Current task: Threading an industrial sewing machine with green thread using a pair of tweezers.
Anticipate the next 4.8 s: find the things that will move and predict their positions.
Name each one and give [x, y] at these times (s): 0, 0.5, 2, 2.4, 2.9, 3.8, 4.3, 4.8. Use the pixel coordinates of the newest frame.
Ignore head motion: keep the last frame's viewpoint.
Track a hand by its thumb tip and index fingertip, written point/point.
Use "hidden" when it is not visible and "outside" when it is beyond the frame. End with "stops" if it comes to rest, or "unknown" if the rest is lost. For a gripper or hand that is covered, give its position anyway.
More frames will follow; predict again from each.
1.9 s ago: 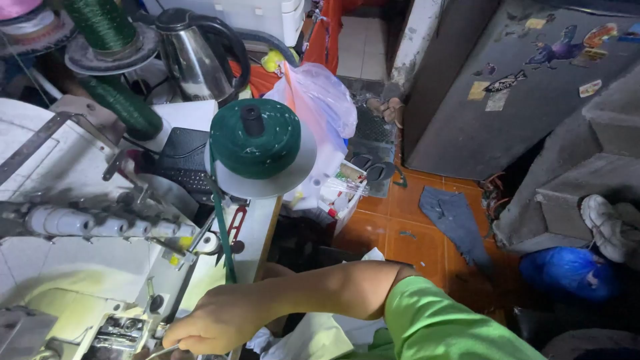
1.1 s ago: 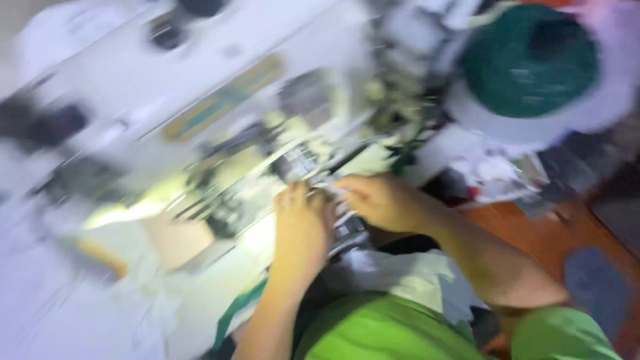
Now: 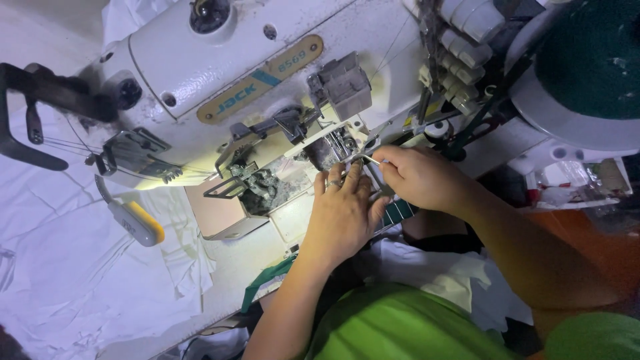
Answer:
left hand: [389, 199]/[366, 183] [376, 193]/[367, 183] [372, 191]/[365, 177] [372, 192]/[364, 177] [372, 193]/[363, 175] [364, 194]/[358, 176] [343, 220]/[343, 190] [308, 238]/[313, 207]
right hand: [387, 165]/[374, 164] [387, 168]/[377, 162] [385, 164]/[376, 158] [385, 170]/[381, 162] [377, 156]/[381, 159] [373, 152]/[377, 154] [367, 147]/[372, 155] [376, 166]/[375, 167]

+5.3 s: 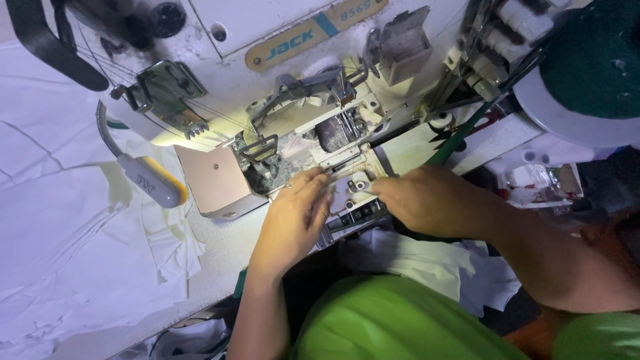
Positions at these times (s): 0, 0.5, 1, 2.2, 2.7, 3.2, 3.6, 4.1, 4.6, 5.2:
metal tweezers: [372, 191] [390, 243] [370, 227] [479, 200] [454, 191] [442, 188] [448, 175] [414, 175] [415, 174] [398, 135]
left hand: [333, 197]/[333, 179] [359, 239]/[369, 238] [337, 226]/[350, 232] unknown
right hand: [384, 198]/[388, 202] [408, 247]/[392, 253] [390, 235]/[367, 226] [472, 204]/[445, 189] [436, 201]/[420, 183] [426, 197]/[398, 177] [415, 182]/[406, 172] [378, 180]/[374, 169] [380, 175]/[373, 169] [372, 141]/[365, 141]

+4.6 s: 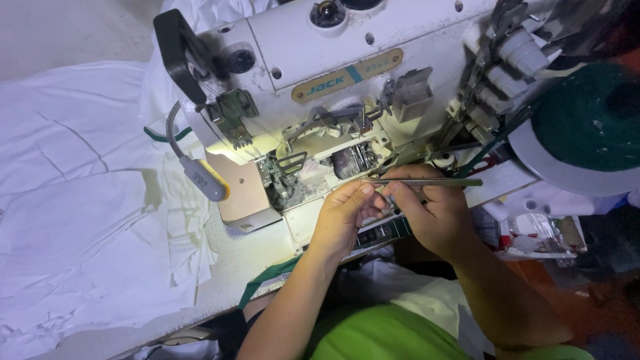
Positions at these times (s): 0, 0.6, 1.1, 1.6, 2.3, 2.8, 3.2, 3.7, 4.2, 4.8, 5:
metal tweezers: [424, 182] [410, 152] [392, 142] [379, 149] [374, 149] [373, 149] [375, 149] [370, 151] [369, 150] [366, 152] [361, 146]
left hand: [371, 186]/[381, 183] [373, 188]/[360, 164] [380, 196]/[372, 184] [388, 201]/[373, 182] [392, 202]/[376, 183] stops
right hand: [394, 181]/[388, 176] [388, 155]/[382, 156] [380, 148]/[384, 152] [378, 151]/[374, 148] [377, 150]/[372, 151] [376, 149]/[373, 154] [380, 148]/[376, 154] [376, 151]/[378, 161] [375, 151]/[377, 161] [385, 151]/[376, 157] [384, 153]/[383, 163]

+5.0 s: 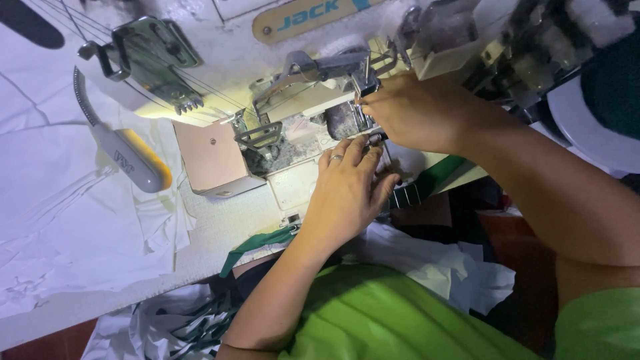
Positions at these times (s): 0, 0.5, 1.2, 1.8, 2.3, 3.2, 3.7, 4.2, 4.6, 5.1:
metal tweezers: [362, 101] [360, 100] [355, 100] [360, 97] [350, 101] [374, 100] [380, 122] [383, 122] [377, 101] [375, 102]
left hand: [396, 177]/[380, 148] [395, 177]/[381, 147] [397, 177]/[381, 149] [396, 177]/[381, 146] [396, 177]/[382, 148] [395, 180]/[374, 161] [346, 129]/[349, 138] [350, 129]/[354, 140] [362, 165]/[350, 149] [376, 174]/[361, 162]
right hand: [391, 111]/[388, 124] [389, 110]/[398, 121] [368, 111]/[388, 115] [372, 109]/[400, 119] [370, 108]/[380, 111] [370, 104]/[390, 117] [372, 126]/[367, 126] [375, 127]/[362, 126] [374, 109]/[372, 107] [377, 107]/[373, 107]

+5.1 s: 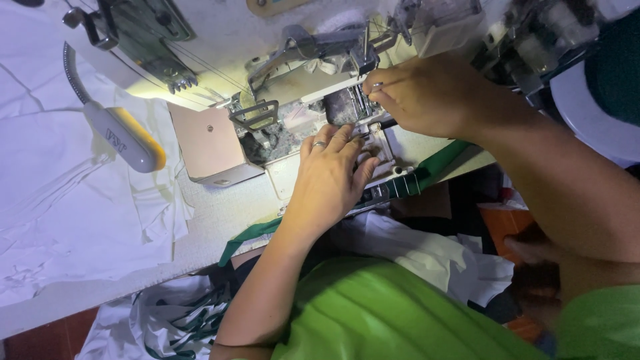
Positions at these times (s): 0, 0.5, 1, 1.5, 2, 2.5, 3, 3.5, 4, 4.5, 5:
right hand: [378, 92]/[373, 92] [379, 91]/[389, 101] [374, 92]/[386, 101] [372, 91]/[382, 99] [371, 91]/[368, 92] [373, 91]/[388, 98] [373, 93]/[383, 97] [371, 92]/[386, 96] [372, 91]/[386, 96] [372, 89]/[388, 98] [369, 89]/[383, 96]

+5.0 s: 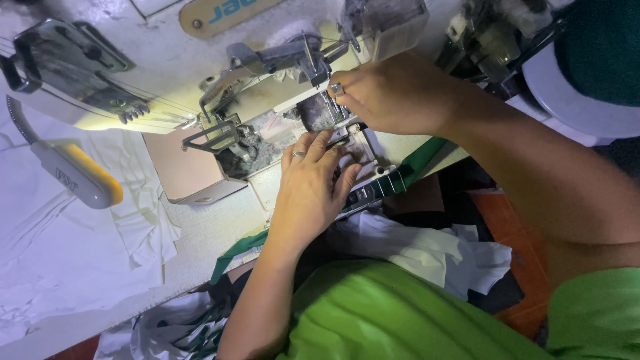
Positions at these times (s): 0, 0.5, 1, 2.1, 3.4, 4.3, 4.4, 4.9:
right hand: [339, 95]/[356, 101] [343, 95]/[363, 101] [342, 93]/[356, 102] [345, 98]/[353, 96] [331, 103]/[331, 101] [334, 99]/[339, 106] [333, 101]/[337, 105] [330, 99]/[341, 109]

